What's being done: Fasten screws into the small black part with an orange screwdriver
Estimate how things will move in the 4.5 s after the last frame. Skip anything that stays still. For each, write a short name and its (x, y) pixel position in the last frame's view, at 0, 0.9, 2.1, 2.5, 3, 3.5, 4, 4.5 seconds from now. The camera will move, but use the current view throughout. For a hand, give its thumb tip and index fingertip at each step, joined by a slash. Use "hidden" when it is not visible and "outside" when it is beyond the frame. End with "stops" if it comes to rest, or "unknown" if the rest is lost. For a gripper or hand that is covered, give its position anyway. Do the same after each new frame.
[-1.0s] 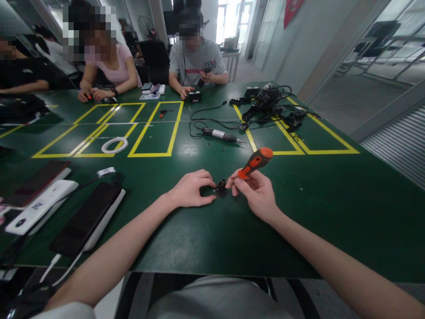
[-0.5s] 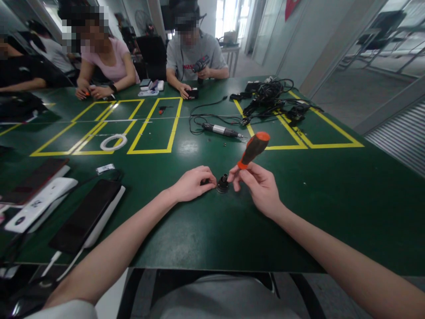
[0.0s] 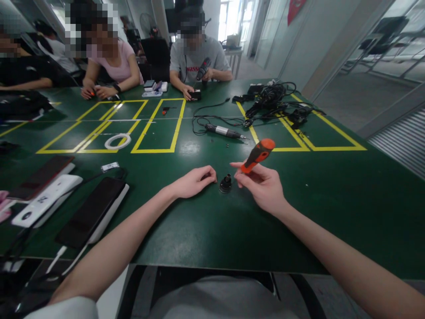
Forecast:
left hand: (216, 179)/(214, 183) (217, 194)/(214, 185) (217, 187)/(219, 184) (217, 193)/(219, 186) stops
right hand: (232, 175)/(230, 170) (237, 173)/(238, 175) stops

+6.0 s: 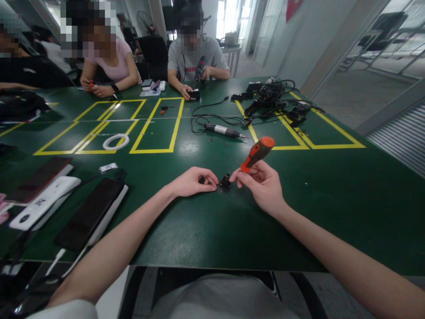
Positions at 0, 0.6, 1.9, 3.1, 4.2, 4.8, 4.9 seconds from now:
left hand: (218, 191)/(219, 187) (227, 194)/(227, 182) (228, 195)/(226, 182) (228, 194)/(216, 186) (229, 197)/(225, 182) (228, 192)/(224, 184) (228, 192)/(224, 185)

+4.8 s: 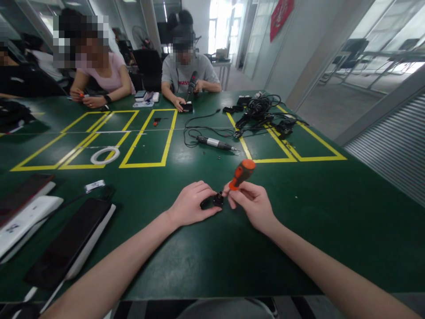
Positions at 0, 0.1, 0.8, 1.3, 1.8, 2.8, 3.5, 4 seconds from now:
right hand: (229, 190)/(227, 197) (231, 189)/(227, 192) (230, 190)/(228, 195) (232, 189)/(227, 191) (232, 191)/(228, 192) (228, 191)/(229, 188) (227, 194)/(231, 193) (228, 196)/(227, 193)

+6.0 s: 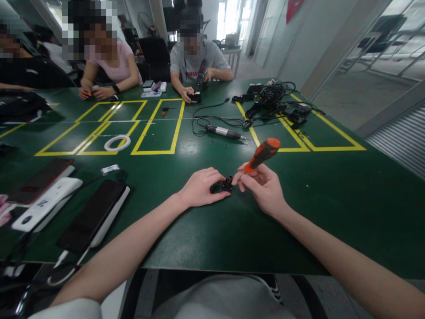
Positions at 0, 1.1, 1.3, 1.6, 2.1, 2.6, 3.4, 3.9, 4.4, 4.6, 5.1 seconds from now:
orange and black screwdriver: (255, 162) (248, 165) (255, 162) (252, 159) (248, 162) (247, 159) (254, 163) (254, 159) (250, 163) (250, 162) (254, 159)

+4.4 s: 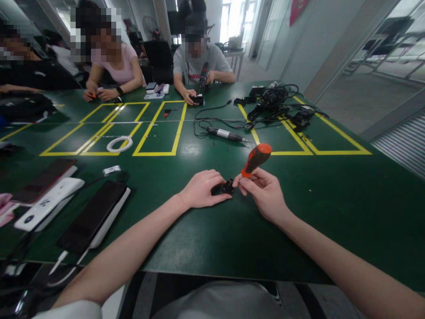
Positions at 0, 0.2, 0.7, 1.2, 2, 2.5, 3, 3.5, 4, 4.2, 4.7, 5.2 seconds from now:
orange and black screwdriver: (251, 167) (251, 165) (256, 162) (257, 168) (253, 163) (248, 162) (247, 168) (242, 171) (253, 161) (254, 162) (257, 161) (257, 160)
right hand: (237, 178)/(239, 181) (242, 178)/(236, 181) (243, 176)/(237, 179) (239, 178)/(241, 181) (239, 179)/(233, 177) (240, 176)/(232, 178) (241, 178)/(235, 186) (239, 181)/(236, 180) (240, 177)/(235, 177) (238, 176)/(240, 181) (240, 175)/(244, 174) (241, 175)/(239, 173)

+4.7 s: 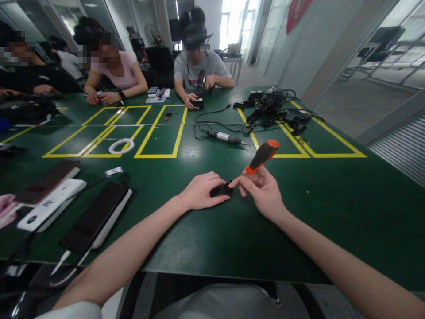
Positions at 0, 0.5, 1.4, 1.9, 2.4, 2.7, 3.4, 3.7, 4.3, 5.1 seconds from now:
orange and black screwdriver: (256, 163) (256, 162) (251, 169) (252, 169) (249, 169) (255, 163) (258, 163) (248, 166) (245, 168) (249, 169)
right hand: (239, 177)/(243, 176) (240, 176)/(238, 175) (237, 180)/(236, 183) (237, 181)/(240, 182) (237, 181)/(238, 184) (242, 178)/(235, 179) (239, 177)/(240, 178) (238, 180)/(234, 181) (238, 181)/(232, 184) (237, 180)/(237, 184)

